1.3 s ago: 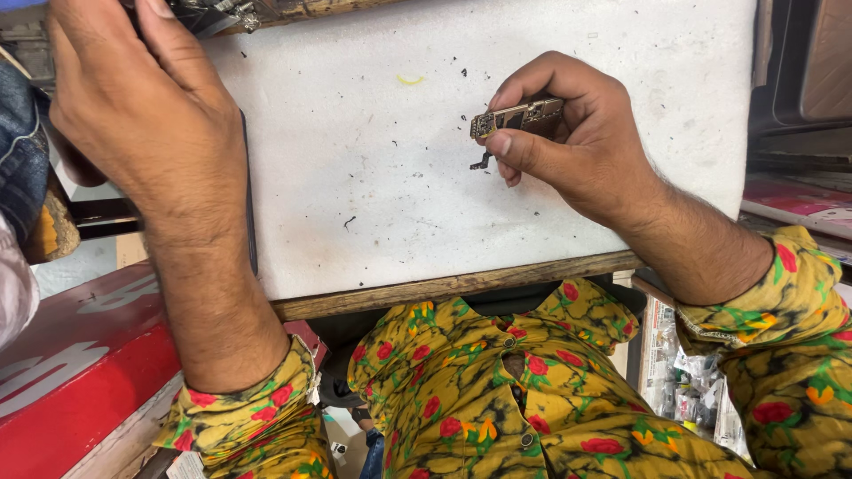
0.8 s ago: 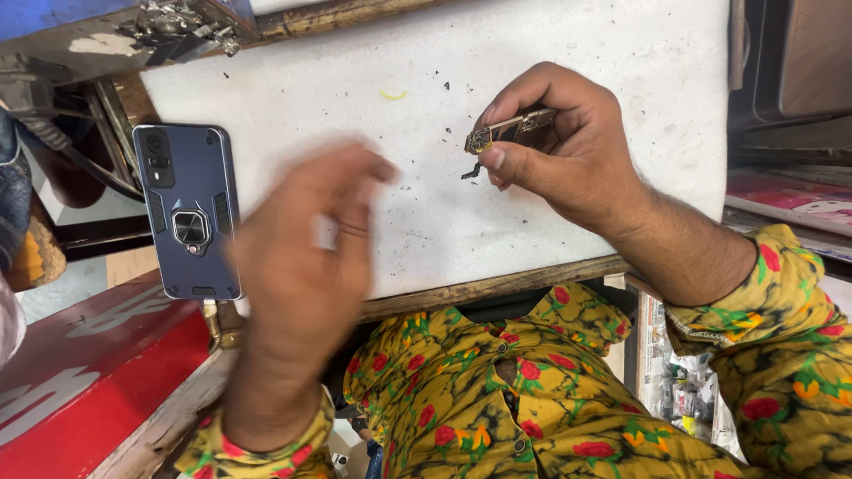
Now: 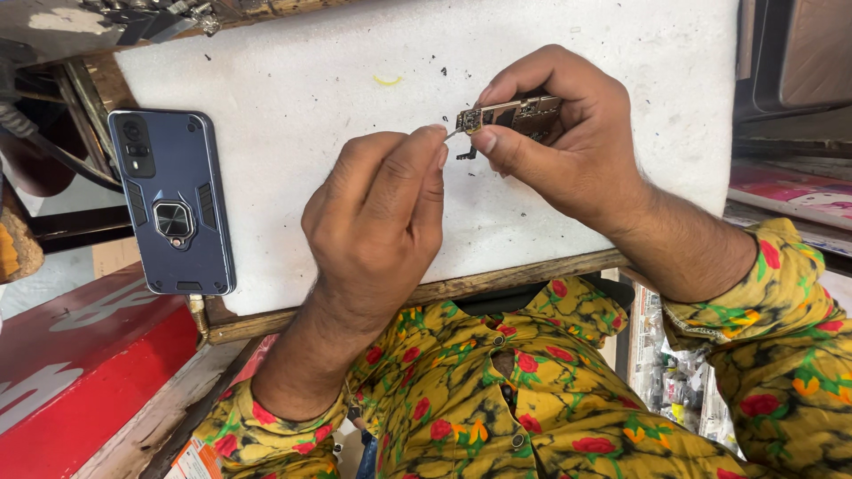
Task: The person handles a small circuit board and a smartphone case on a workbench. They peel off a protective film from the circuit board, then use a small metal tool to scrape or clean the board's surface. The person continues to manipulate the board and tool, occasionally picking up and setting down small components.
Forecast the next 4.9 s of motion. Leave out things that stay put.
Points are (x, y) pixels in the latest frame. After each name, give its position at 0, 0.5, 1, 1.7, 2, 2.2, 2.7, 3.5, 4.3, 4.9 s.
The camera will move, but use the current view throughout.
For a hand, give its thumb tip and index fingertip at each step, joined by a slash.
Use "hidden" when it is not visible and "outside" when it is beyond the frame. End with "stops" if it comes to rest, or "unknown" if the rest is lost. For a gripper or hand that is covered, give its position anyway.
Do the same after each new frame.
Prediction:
small circuit board: (509, 117) (507, 123) (509, 128) (525, 124) (523, 124) (522, 124) (522, 132) (532, 122) (510, 125) (502, 141)
small metal blade tool: (451, 134) (444, 135) (445, 139) (453, 162) (457, 152) (459, 149) (454, 147) (450, 168) (449, 142) (420, 141)
left hand: (442, 152)/(433, 129) (430, 142)/(424, 126) (421, 147)/(424, 138) (443, 176)/(428, 164) (450, 166)/(436, 157) (446, 165)/(436, 143) (424, 160)/(434, 134) (432, 178)/(424, 175) (448, 156)/(435, 143) (415, 156)/(409, 159)
right hand: (484, 137)/(497, 108) (482, 137)/(498, 116) (482, 139)/(498, 120) (505, 147)/(517, 116) (501, 142)/(511, 108) (496, 140)/(510, 107) (491, 144)/(502, 118) (507, 144)/(522, 109) (516, 136)/(503, 104) (520, 108)/(482, 83)

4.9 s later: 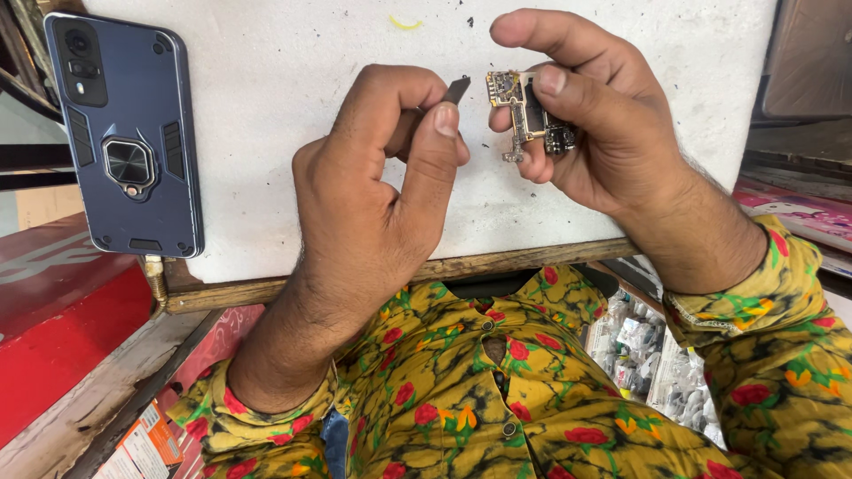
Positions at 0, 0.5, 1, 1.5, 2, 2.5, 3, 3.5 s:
small circuit board: (527, 109) (530, 105) (537, 119) (542, 120) (538, 118) (532, 122) (536, 120) (543, 123)
small metal blade tool: (454, 92) (449, 103) hidden hidden hidden hidden (479, 132) (480, 137)
left hand: (447, 108)/(437, 112) (444, 115)/(435, 114) (469, 144)/(472, 110) (454, 149)/(477, 105) (452, 147)/(468, 102) (450, 151)/(467, 107) (458, 146)/(466, 112) (468, 145)/(477, 103)
right hand: (554, 72)/(512, 42) (533, 115)/(539, 52) (511, 126)/(533, 102) (500, 128)/(519, 103) (505, 128)/(520, 103) (500, 132)/(514, 109) (504, 131)/(519, 107) (509, 141)/(520, 114)

